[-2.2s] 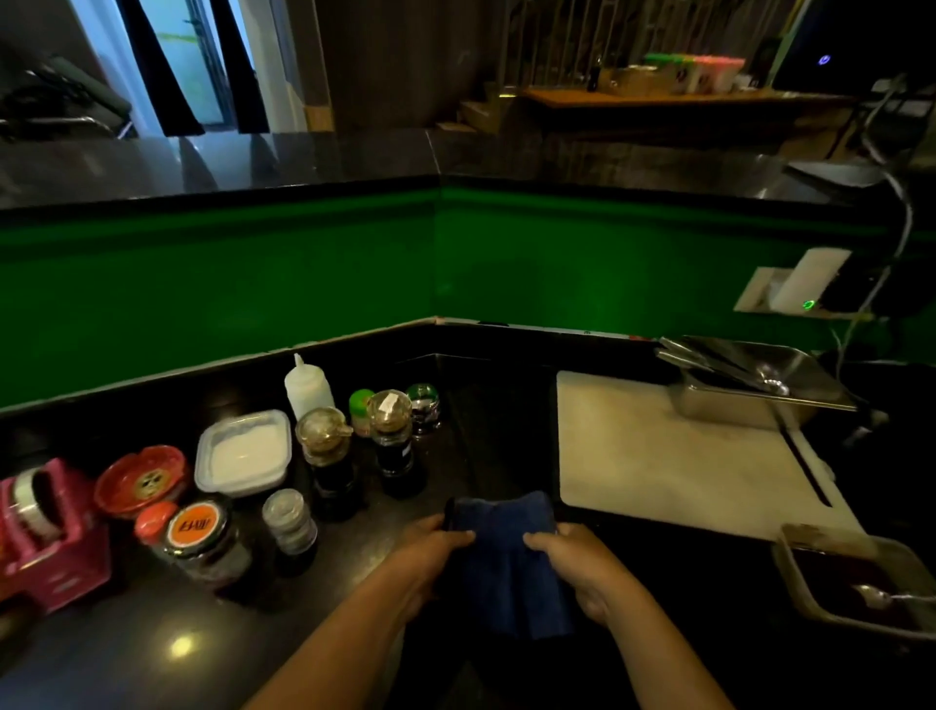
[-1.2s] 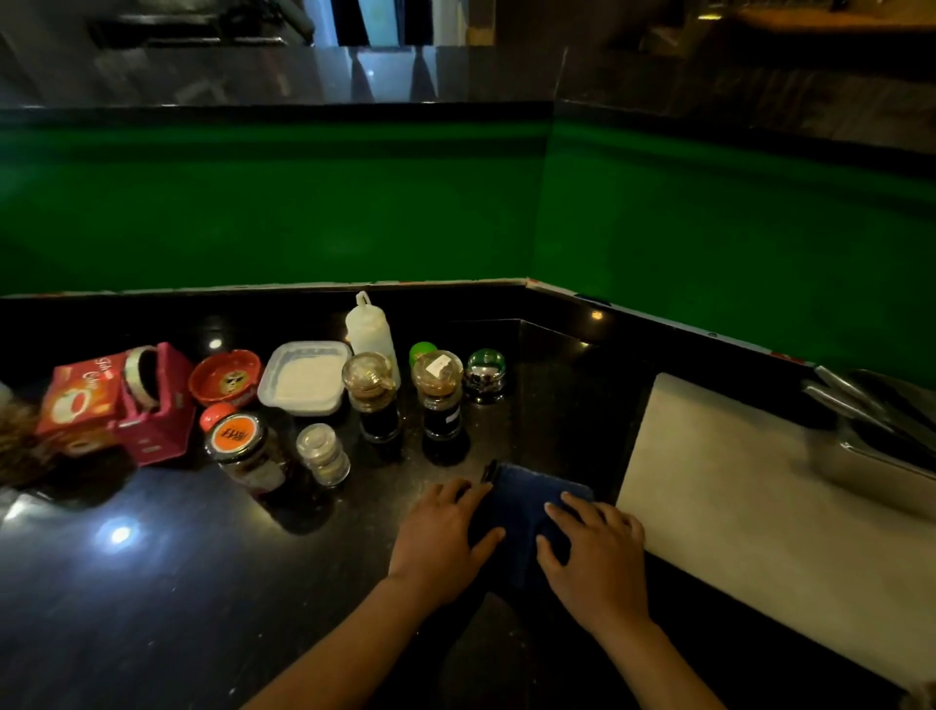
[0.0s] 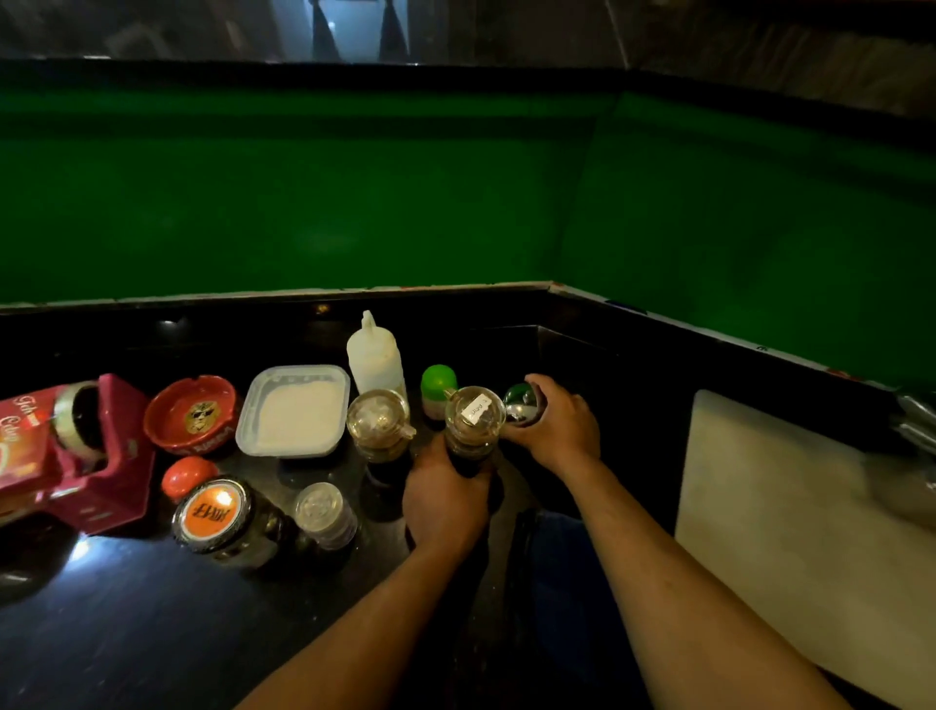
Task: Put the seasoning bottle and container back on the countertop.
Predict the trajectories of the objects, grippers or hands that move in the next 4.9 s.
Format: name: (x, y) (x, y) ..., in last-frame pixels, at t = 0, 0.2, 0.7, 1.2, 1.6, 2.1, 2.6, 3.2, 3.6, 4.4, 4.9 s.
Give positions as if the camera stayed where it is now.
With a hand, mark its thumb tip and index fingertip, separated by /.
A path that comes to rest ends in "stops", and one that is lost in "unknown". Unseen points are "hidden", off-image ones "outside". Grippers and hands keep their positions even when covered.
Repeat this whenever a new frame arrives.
silver service bell: (522, 405) (562, 411) (856, 214) outside outside outside (935, 50) stops
glass sauce cruet with white sticker: (472, 429) (494, 423) (696, 127) outside outside stops
glass sauce cruet: (382, 435) (382, 435) (382, 435) (382, 435) (382, 435) (382, 435) (382, 435) (382, 435) (382, 435) (386, 436) (474, 397)
small clear glass shaker: (326, 515) (326, 515) (326, 515) (326, 515) (326, 515) (326, 515) (326, 515) (326, 515) (326, 515) (329, 513) (356, 442)
left hand: (491, 455)/(466, 445) (511, 452)/(483, 437) (718, 215)/(667, 196) outside outside outside (803, 41)/(737, 7) (524, 406)/(505, 362) (358, 595)/(336, 535) (356, 518)/(330, 505) (390, 460)/(365, 451)
right hand: (497, 427)/(529, 375) (529, 435)/(571, 379) (803, 232)/(865, 158) outside (918, 26)/outside (903, 36)/outside outside (650, 319)/(681, 266) (431, 505)/(464, 451) (364, 467)/(390, 433) (439, 428)/(471, 395)

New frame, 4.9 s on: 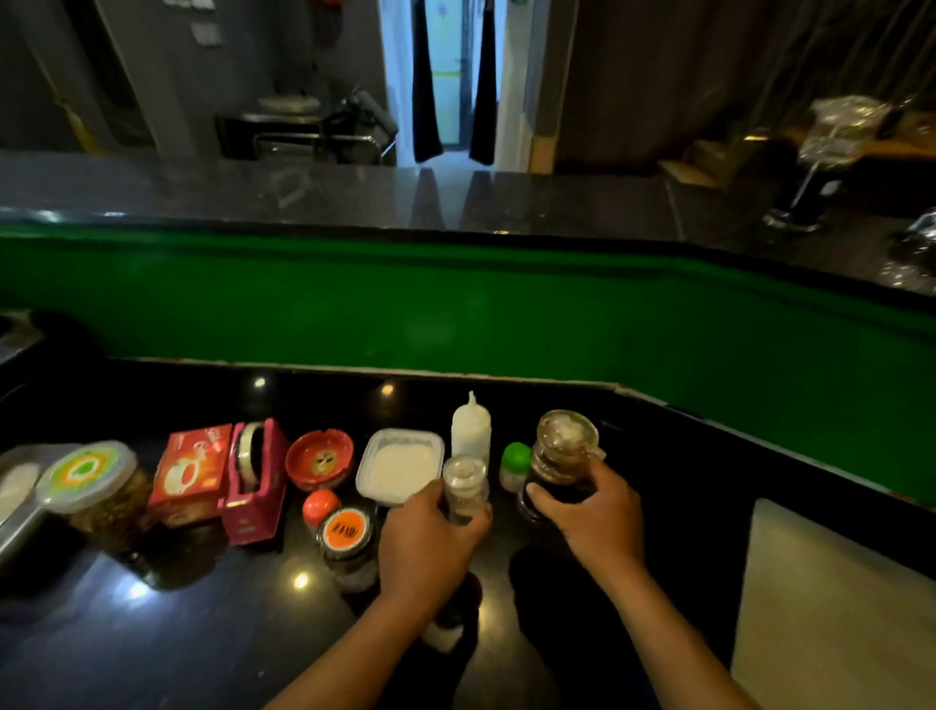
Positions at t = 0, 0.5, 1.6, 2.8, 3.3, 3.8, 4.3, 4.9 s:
glass sauce cruet: (557, 466) (705, 205) (699, 158) stops
small clear glass shaker: (465, 489) (571, 179) (605, 170) stops
glass jar with orange-labelled black lid: (350, 547) (350, 547) (350, 547) (350, 547) (348, 549) (370, 551) (448, 403) (541, 130)
red-capped shaker: (320, 514) (320, 514) (320, 514) (320, 514) (320, 514) (327, 517) (349, 364) (441, 127)
left hand: (489, 507)/(467, 499) (589, 202)/(563, 209) (622, 192)/(592, 188) (322, 649)/(326, 593) (306, 564)/(290, 517) (342, 529)/(326, 506) (369, 387)/(354, 380) (460, 141)/(446, 143)
right hand: (527, 488)/(552, 466) (661, 228)/(690, 207) (671, 165)/(701, 162) (426, 542)/(447, 501) (325, 589)/(373, 527) (344, 587)/(378, 533) (407, 427)/(450, 406) (509, 136)/(543, 134)

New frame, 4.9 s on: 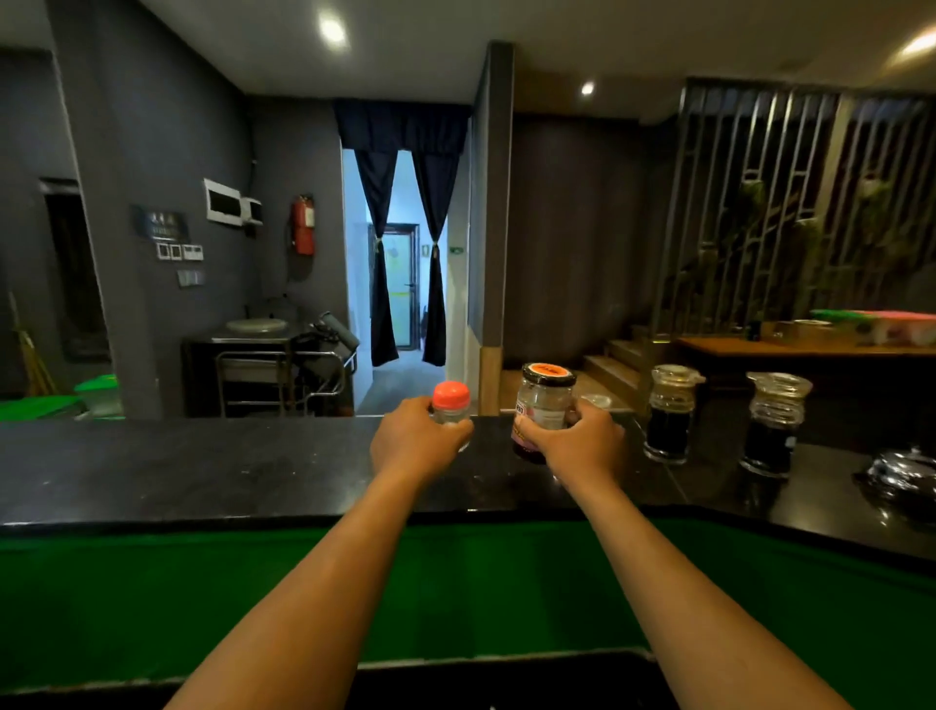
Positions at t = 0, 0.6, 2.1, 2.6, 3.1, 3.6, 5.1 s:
white squeeze bottle: hidden hidden outside outside (288, 455) (327, 401) (319, 398)
green-capped shaker: hidden hidden outside outside (407, 496) (391, 426) (398, 427)
left hand: (470, 422)/(453, 421) (480, 432)/(459, 424) outside outside (316, 470)/(284, 450) (345, 404)/(311, 389) outside
right hand: (516, 417)/(544, 411) (514, 417)/(540, 412) outside outside (380, 504)/(423, 482) (376, 425)/(395, 412) outside

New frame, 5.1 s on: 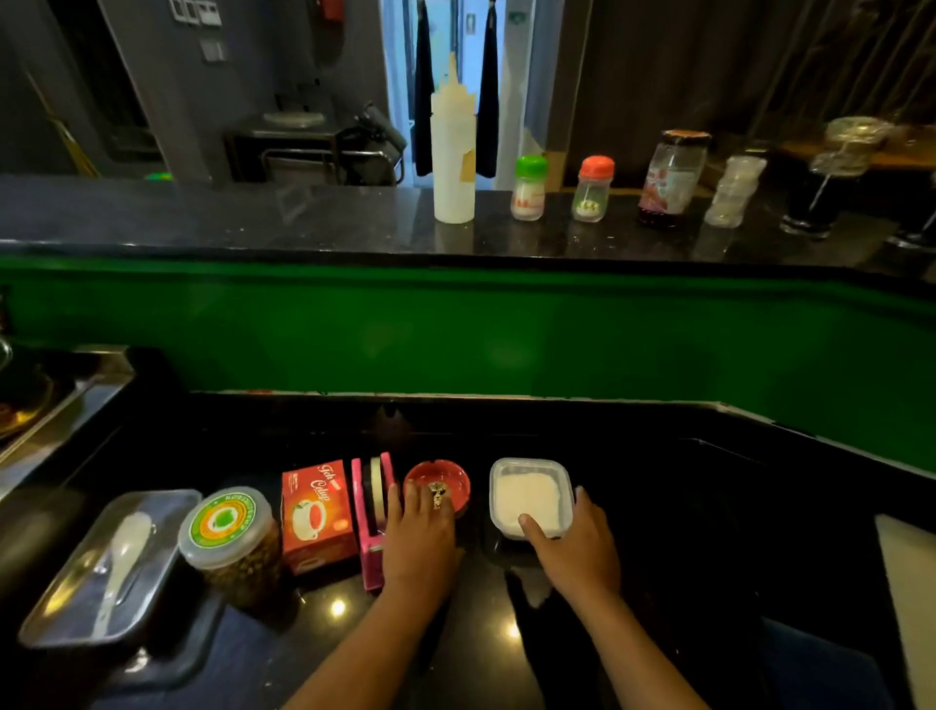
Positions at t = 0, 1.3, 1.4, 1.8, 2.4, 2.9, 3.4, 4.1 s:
red ashtray: (437, 487) (373, 366) (343, 318) (255, 157) (271, 198) (285, 200) (298, 191) (293, 195)
plastic tub of white powder: (529, 499) (506, 392) (478, 350) (375, 182) (372, 196) (372, 190) (376, 184) (384, 186)
left hand: (463, 535)/(445, 481) (366, 430)/(384, 393) (331, 404)/(347, 365) (247, 193)/(259, 165) (267, 223)/(268, 195) (287, 215)/(279, 192) (315, 203)/(295, 205) (284, 370)/(275, 367)
right hand: (522, 517)/(579, 486) (535, 384)/(537, 393) (508, 336)/(509, 349) (388, 150)/(417, 176) (380, 157)/(423, 186) (379, 198)/(375, 159) (381, 191)/(377, 150) (381, 285)/(391, 264)

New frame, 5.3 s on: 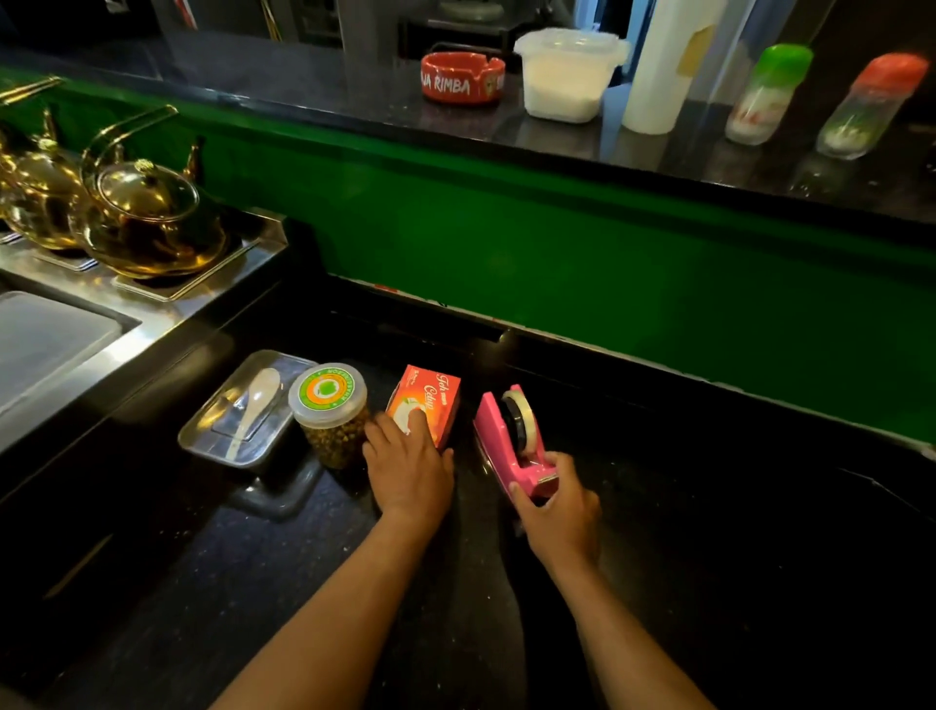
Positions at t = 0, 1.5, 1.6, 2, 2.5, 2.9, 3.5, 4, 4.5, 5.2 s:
pink tape dispenser: (513, 444) outside (324, 8) (343, 29) (358, 37) (372, 40) (383, 32) stops
red tea box: (423, 405) outside outside (272, 14) (281, 25) (297, 26) (297, 45) stops
plastic jar with green and orange lid label: (332, 414) (332, 414) (332, 414) (332, 414) (332, 414) (332, 414) (332, 414) (343, 415) (357, 413) (359, 280)
clear lidded container with white spoon: (247, 408) (247, 408) (247, 408) (247, 408) (247, 408) (247, 408) (247, 408) (249, 408) (261, 408) (139, 245)
left hand: (449, 447)/(410, 412) outside (281, 0)/outside (308, 34)/(272, 15) (315, 56)/(269, 8) (321, 58)/(283, 6) (271, 114)/(239, 63) (259, 449)/(213, 387) (280, 452)/(234, 395) (179, 319)/(78, 224)
right hand: (509, 488)/(538, 458) (303, 7)/outside (311, 16)/(355, 6) (318, 38)/(364, 13) (338, 54)/(350, 4) (346, 50)/(356, 0) (329, 103)/(340, 61) (295, 446)/(338, 361) (305, 439)/(353, 364) (291, 297)/(346, 206)

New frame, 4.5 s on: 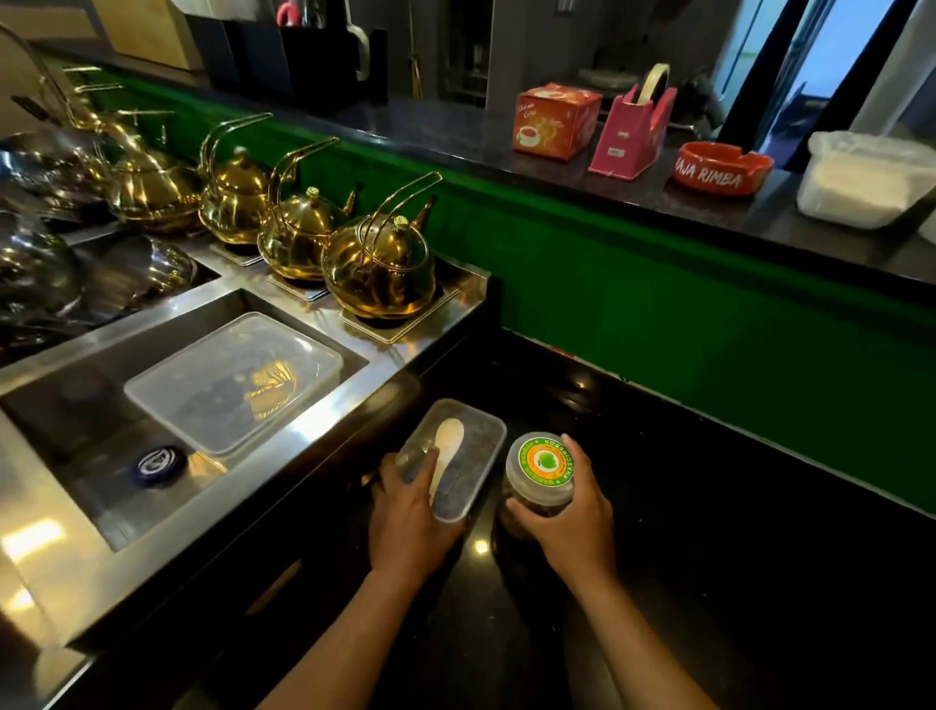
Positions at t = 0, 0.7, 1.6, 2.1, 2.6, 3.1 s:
plastic jar with green and orange lid label: (538, 482) (667, 381) (502, 19) (497, 75) stops
clear lidded container with white spoon: (450, 460) (477, 321) (397, 15) (426, 67) (432, 76) (434, 76)
left hand: (474, 513)/(435, 444) (515, 402)/(443, 298) (419, 67)/(378, 14) (447, 103)/(411, 65) (444, 111)/(417, 67) (444, 120)/(415, 62)
right hand: (507, 508)/(563, 437) (621, 395)/(689, 309) outside (473, 59)/(520, 27) (477, 66)/(521, 33) (480, 70)/(522, 32)

